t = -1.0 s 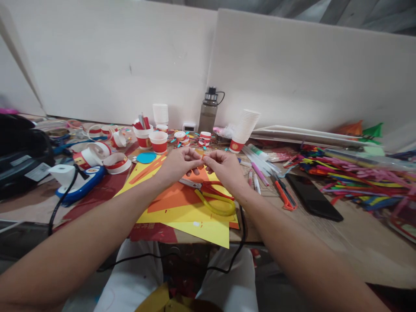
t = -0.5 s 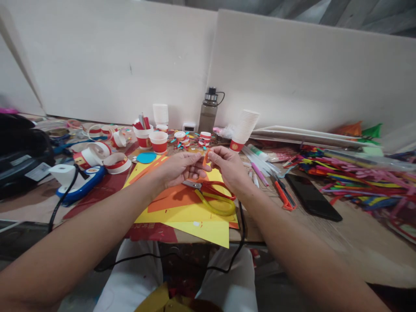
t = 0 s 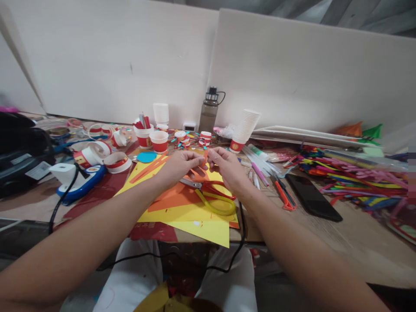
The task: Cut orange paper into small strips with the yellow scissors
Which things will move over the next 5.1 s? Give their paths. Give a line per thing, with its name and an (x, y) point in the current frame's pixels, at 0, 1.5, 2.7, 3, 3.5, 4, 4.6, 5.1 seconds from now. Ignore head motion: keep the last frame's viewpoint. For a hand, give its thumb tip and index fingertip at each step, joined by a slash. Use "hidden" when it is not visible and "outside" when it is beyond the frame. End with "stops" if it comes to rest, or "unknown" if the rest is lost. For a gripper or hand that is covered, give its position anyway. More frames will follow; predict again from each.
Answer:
yellow-handled scissors: (207, 192) (207, 192) (207, 192) (207, 192) (213, 167) (213, 167) (212, 171) (213, 171)
small orange paper piece: (207, 159) (206, 159) (201, 160) (195, 154) (179, 135) (187, 145) stops
left hand: (209, 159)/(206, 167) (211, 163)/(208, 170) (202, 159)/(199, 164) (194, 151)/(192, 156) (179, 132)/(179, 136) (186, 147)/(184, 150) stops
right hand: (208, 150)/(209, 159) (207, 155)/(210, 160) (209, 158)/(208, 163) (217, 201)/(210, 188) (221, 189)/(213, 169) (204, 173)/(207, 172) (205, 173)/(207, 179) (205, 176)/(210, 181)

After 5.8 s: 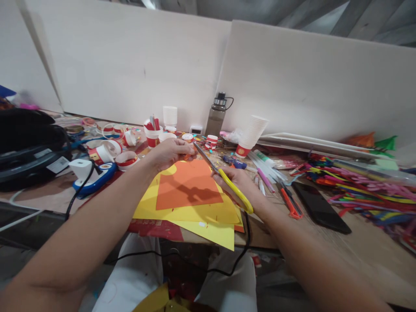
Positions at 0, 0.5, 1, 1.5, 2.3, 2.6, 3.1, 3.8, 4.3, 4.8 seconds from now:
yellow-handled scissors: (221, 174) (232, 156) (230, 158) (232, 157) (234, 160) (219, 170) stops
small orange paper piece: (195, 150) (212, 164) (215, 167) (217, 167) (212, 163) (202, 148) stops
left hand: (196, 152)/(193, 155) (212, 167)/(210, 170) (216, 172)/(214, 175) (216, 175)/(217, 173) (213, 162)/(209, 167) (203, 144)/(201, 147) stops
right hand: (213, 177)/(215, 181) (219, 162)/(223, 150) (216, 166)/(221, 152) (218, 166)/(225, 152) (218, 170)/(223, 154) (208, 173)/(208, 167) (206, 174)/(211, 179) stops

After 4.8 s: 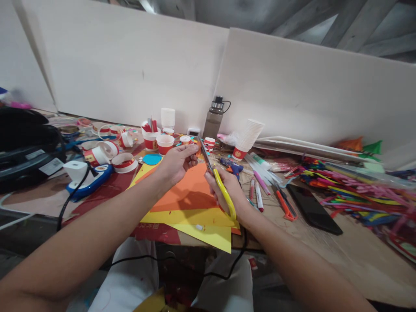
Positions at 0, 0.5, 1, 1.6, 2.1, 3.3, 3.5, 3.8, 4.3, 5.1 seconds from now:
yellow-handled scissors: (215, 173) (237, 158) (230, 161) (236, 160) (225, 168) (218, 174) (218, 174) (218, 174) (212, 193) (213, 195)
small orange paper piece: (199, 147) (211, 164) (212, 171) (214, 166) (198, 151) (196, 149) (196, 149) (196, 149) (196, 151) (177, 135)
left hand: (200, 146)/(197, 149) (212, 164)/(209, 169) (210, 173)/(209, 175) (214, 165)/(210, 167) (198, 149)/(195, 151) (193, 147)/(192, 147) (193, 146)/(192, 147) (193, 146)/(191, 147) (197, 150)/(194, 154) (178, 132)/(178, 137)
right hand: (204, 177)/(208, 181) (219, 162)/(226, 155) (214, 171)/(220, 159) (220, 165)/(227, 157) (214, 169)/(216, 170) (208, 178)/(216, 186) (209, 177)/(218, 185) (209, 176)/(216, 184) (218, 199)/(211, 192) (193, 140)/(195, 144)

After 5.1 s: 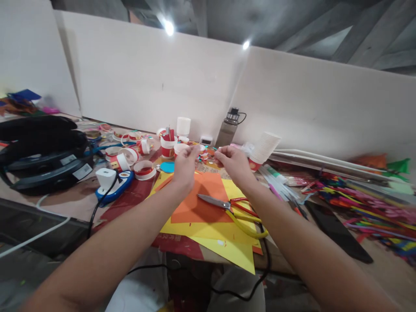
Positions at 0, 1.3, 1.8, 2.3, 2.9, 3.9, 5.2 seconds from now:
small orange paper piece: (199, 148) (191, 148) (213, 169) (216, 170) (220, 170) (220, 170) (223, 168)
left hand: (201, 145)/(199, 150) (193, 149)/(189, 147) (216, 165)/(212, 169) (219, 168)/(215, 169) (222, 172)/(217, 172) (222, 171)/(216, 172) (222, 168)/(219, 168)

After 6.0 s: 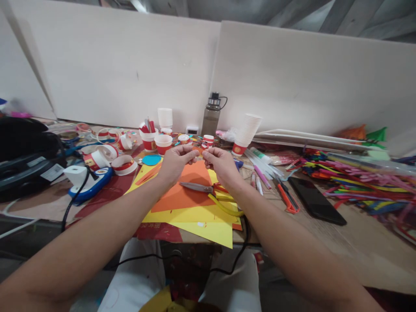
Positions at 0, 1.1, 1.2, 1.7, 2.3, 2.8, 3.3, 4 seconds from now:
yellow-handled scissors: (213, 193) (213, 193) (213, 193) (213, 193) (212, 193) (220, 169) (216, 170) (214, 170)
small orange paper piece: (200, 153) (199, 152) (200, 152) (198, 151) (186, 143) (177, 135) (193, 146) (193, 146)
left hand: (199, 151)/(196, 152) (198, 150)/(195, 154) (198, 150)/(196, 153) (197, 148)/(194, 152) (186, 141)/(184, 146) (178, 135)/(176, 136) (190, 144)/(189, 145) (191, 146)/(190, 147)
right hand: (201, 152)/(205, 156) (202, 152)/(203, 157) (202, 152)/(203, 156) (201, 152)/(202, 156) (223, 199)/(213, 186) (216, 180)/(209, 164) (208, 175)/(207, 174) (206, 176)/(208, 180)

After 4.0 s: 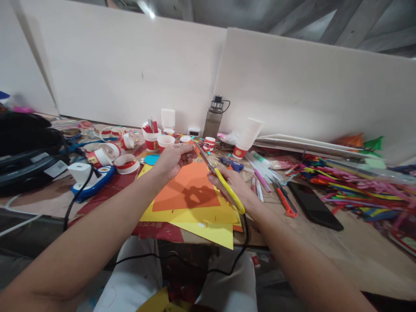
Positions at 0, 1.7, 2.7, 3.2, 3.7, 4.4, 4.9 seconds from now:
yellow-handled scissors: (216, 172) (215, 174) (221, 168) (223, 164) (228, 161) (231, 162) (221, 172)
small orange paper piece: (196, 148) (197, 150) (200, 157) (210, 174) (212, 162) (204, 156) (196, 150)
left hand: (194, 147)/(193, 148) (195, 149)/(194, 149) (201, 154)/(197, 158) (210, 177)/(208, 181) (211, 165)/(209, 167) (204, 154)/(200, 156) (195, 149)/(193, 150)
right hand: (209, 177)/(210, 182) (208, 178)/(214, 184) (213, 170)/(215, 171) (211, 172)/(213, 159) (215, 168)/(217, 158) (217, 170)/(219, 157) (212, 175)/(217, 180)

